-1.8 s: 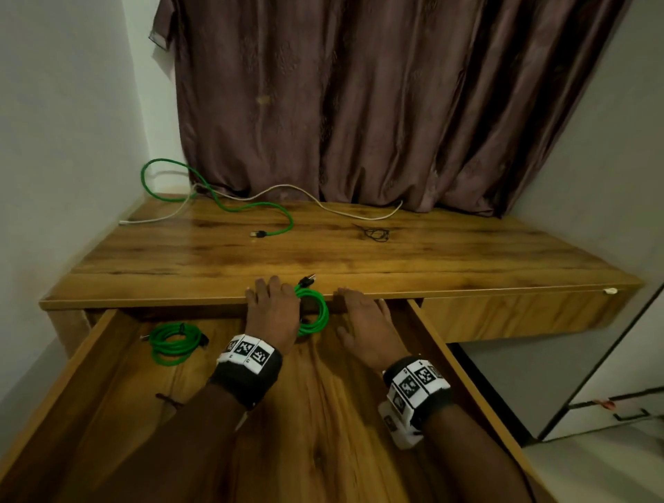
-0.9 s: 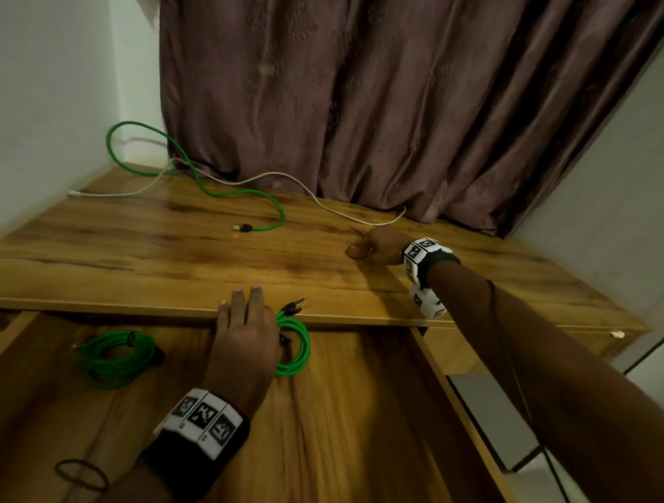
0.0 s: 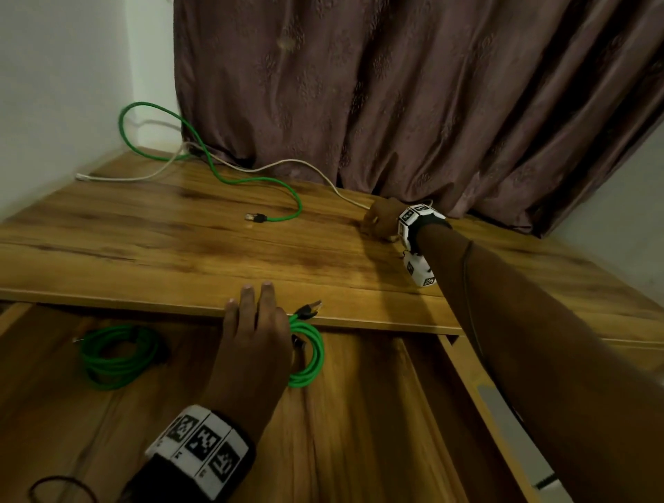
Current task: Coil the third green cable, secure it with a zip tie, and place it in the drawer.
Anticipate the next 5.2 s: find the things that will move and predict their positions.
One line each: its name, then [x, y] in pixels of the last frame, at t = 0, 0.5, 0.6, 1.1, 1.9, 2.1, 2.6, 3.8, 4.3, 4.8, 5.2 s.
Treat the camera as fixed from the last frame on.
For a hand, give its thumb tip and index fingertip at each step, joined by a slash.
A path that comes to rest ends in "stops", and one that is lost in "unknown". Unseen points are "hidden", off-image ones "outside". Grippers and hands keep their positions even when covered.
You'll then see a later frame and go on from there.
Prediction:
green cable: [302, 351] [300, 351] [300, 351] [299, 352] [299, 353] [300, 352] [275, 326] [282, 421] [271, 400] [241, 387] [243, 404]
black zip tie: hidden hidden [367, 238] [367, 236] [366, 240] [370, 235] [338, 357] hidden [313, 439] [302, 421] [297, 408]
left hand: [272, 336]/[268, 329] [276, 329]/[272, 334] [274, 329]/[272, 333] [277, 317]/[274, 332] [281, 332]/[269, 338] [285, 330]/[274, 306] [253, 315]/[251, 306] [276, 383]/[304, 346] [253, 376]/[241, 394] [221, 362]/[212, 380] [230, 376]/[217, 391]
right hand: [371, 233]/[368, 231] [349, 230]/[354, 228] [353, 226]/[356, 224] [379, 222]/[376, 224] [370, 235]/[364, 243] [369, 219]/[366, 223] [345, 331]/[327, 329] [299, 364]/[284, 372] [304, 357]/[280, 371] [307, 403]/[288, 415] [308, 366]/[294, 358]

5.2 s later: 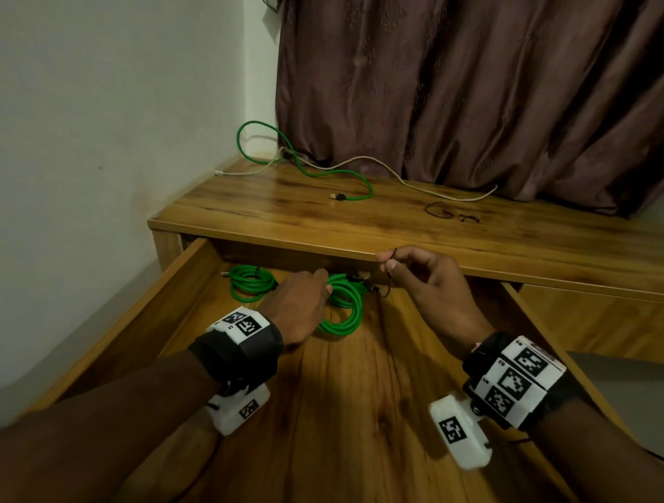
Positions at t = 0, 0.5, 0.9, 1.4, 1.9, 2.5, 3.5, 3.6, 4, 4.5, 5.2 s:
green cable: [340, 306] [345, 307] [353, 313] [350, 328] [354, 326] [362, 293] stops
black zip tie: [386, 279] [358, 301] hidden hidden hidden [370, 272] [372, 262] [371, 262] [368, 265] stops
left hand: [331, 286]/[322, 295] [337, 286]/[330, 297] [353, 294]/[343, 307] [343, 314]/[345, 318] [352, 304]/[353, 313] [356, 274]/[362, 264] [355, 269]/[359, 259] [356, 270]/[358, 261] [355, 272]/[357, 263] stops
right hand: [391, 264]/[381, 258] [368, 297]/[366, 289] [366, 323]/[367, 321] [351, 340]/[353, 333] [356, 322]/[359, 322] [371, 281]/[378, 276] [376, 274]/[378, 263] [375, 276]/[376, 265] [373, 277]/[375, 269] [373, 278]/[375, 271] [372, 281]/[373, 275]

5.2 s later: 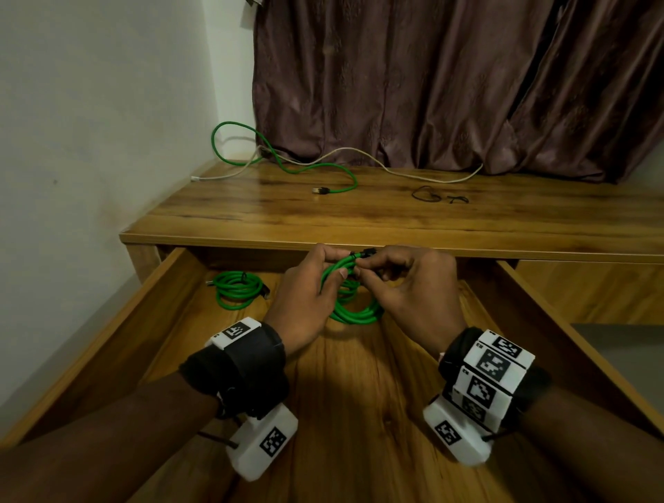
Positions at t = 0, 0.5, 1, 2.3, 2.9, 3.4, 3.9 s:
green cable: [353, 289] [354, 291] [355, 292] [354, 292] [357, 296] [358, 299] [358, 311]
black zip tie: [354, 259] [356, 259] [356, 262] [356, 266] [359, 265] [367, 260] [356, 278]
left hand: [342, 270]/[346, 255] [343, 270]/[346, 256] [344, 271]/[348, 257] [342, 270]/[346, 254] [348, 274]/[356, 259] [351, 274]/[363, 258] [355, 286]/[357, 289]
right hand: [361, 273]/[361, 266] [362, 271]/[363, 267] [363, 273]/[365, 271] [364, 271]/[364, 264] [366, 270]/[365, 262] [366, 266]/[374, 252] [361, 269]/[363, 273]

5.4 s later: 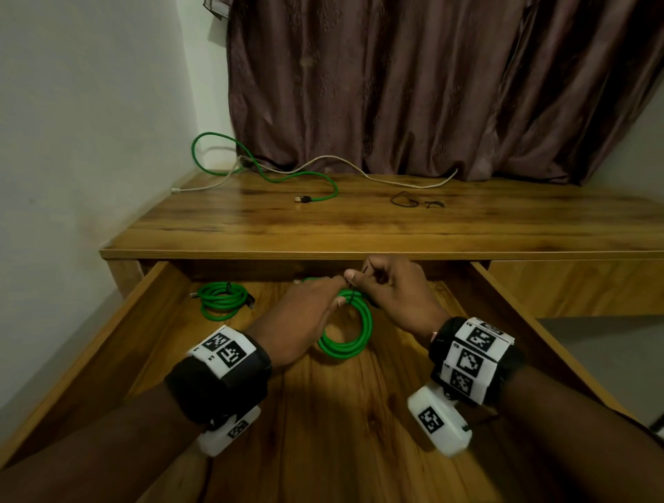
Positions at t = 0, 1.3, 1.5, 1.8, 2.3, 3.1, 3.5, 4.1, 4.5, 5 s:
green cable: [344, 324] [347, 310] [347, 308] [342, 302] [337, 305] [342, 317] [341, 325] [354, 314] [417, 296] [412, 300]
black zip tie: [356, 286] [360, 270] [354, 267] [350, 260] [342, 277] [340, 289] [344, 300] [351, 290] hidden hidden
left hand: [344, 299]/[350, 296] [347, 286]/[350, 289] [345, 280]/[351, 274] [338, 275]/[337, 274] [335, 275]/[329, 284] [334, 287]/[330, 307] [337, 293]/[329, 312] [336, 288]/[330, 311] [342, 324]/[333, 319] [348, 338]/[336, 335]
right hand: [348, 274]/[367, 292] [355, 265]/[367, 280] [350, 259]/[367, 272] [346, 256]/[355, 262] [338, 294]/[341, 267] [335, 302]/[339, 289] [340, 325]/[343, 298] [349, 302]/[350, 290] [418, 283]/[429, 284] [422, 286]/[436, 278]

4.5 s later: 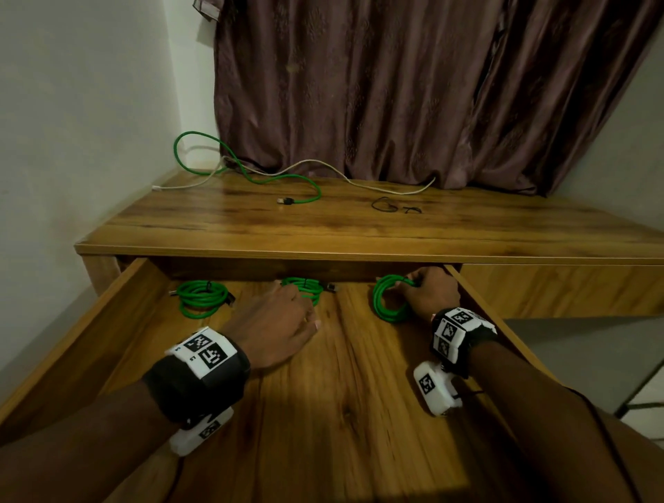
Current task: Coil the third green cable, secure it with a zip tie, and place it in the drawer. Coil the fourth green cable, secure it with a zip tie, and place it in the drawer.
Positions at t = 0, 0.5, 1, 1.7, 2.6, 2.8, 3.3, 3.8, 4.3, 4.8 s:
green cable: [242, 170] [242, 170] [242, 170] [242, 170] [242, 170] [251, 170] [259, 174] [253, 182] [251, 204] [255, 210]
left hand: [320, 321]/[312, 316] [326, 335]/[315, 333] [322, 333]/[309, 336] [321, 333]/[315, 334] [291, 202]/[275, 200] [291, 195]/[283, 190] [301, 221]/[299, 216] [238, 245]/[242, 230] [243, 267]/[253, 252] [245, 306]/[266, 318]
right hand: [395, 284]/[405, 285] [398, 287]/[411, 279] [394, 311]/[405, 291] [365, 290]/[366, 282] [373, 285]/[369, 239] [366, 278]/[369, 234] [364, 279]/[367, 238] [361, 286]/[366, 243] [274, 176]/[260, 213] [182, 101]/[171, 96]

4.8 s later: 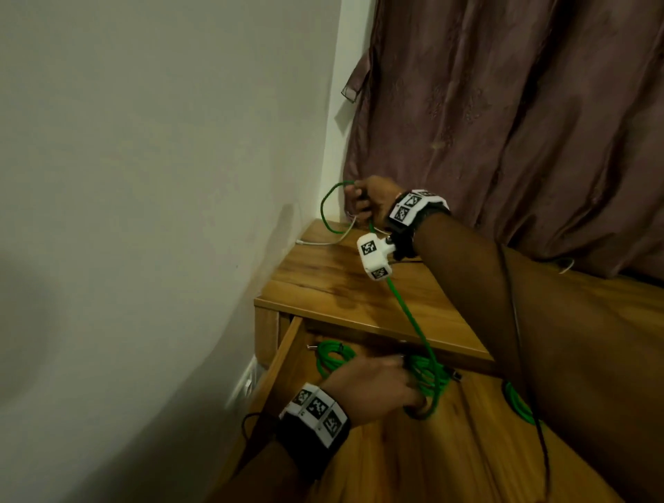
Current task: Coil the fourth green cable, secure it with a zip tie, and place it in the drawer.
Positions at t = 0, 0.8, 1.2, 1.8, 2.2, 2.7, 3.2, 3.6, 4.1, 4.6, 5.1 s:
green cable: [392, 285] [437, 210] [484, 280] [500, 304] [541, 332] [535, 335] [565, 366] [552, 365] [534, 370] [531, 375] [536, 379]
left hand: [397, 399]/[412, 414] [398, 369]/[424, 357] [406, 366]/[415, 346] [438, 400]/[456, 385] [486, 461]/[497, 463] [532, 461]/outside outside [491, 375]/[514, 357] [466, 354]/[467, 322] [468, 377]/[486, 336] [495, 380]/[496, 356]
right hand: [356, 191]/[353, 191] [461, 136]/[452, 129] [517, 288]/[523, 292] [503, 385]/[501, 331] [517, 383]/[508, 362] [474, 370]/[471, 356] [479, 385]/[469, 378] [460, 404]/[447, 397] [443, 410]/[444, 435] [434, 422]/[434, 431] [436, 422]/[431, 433]

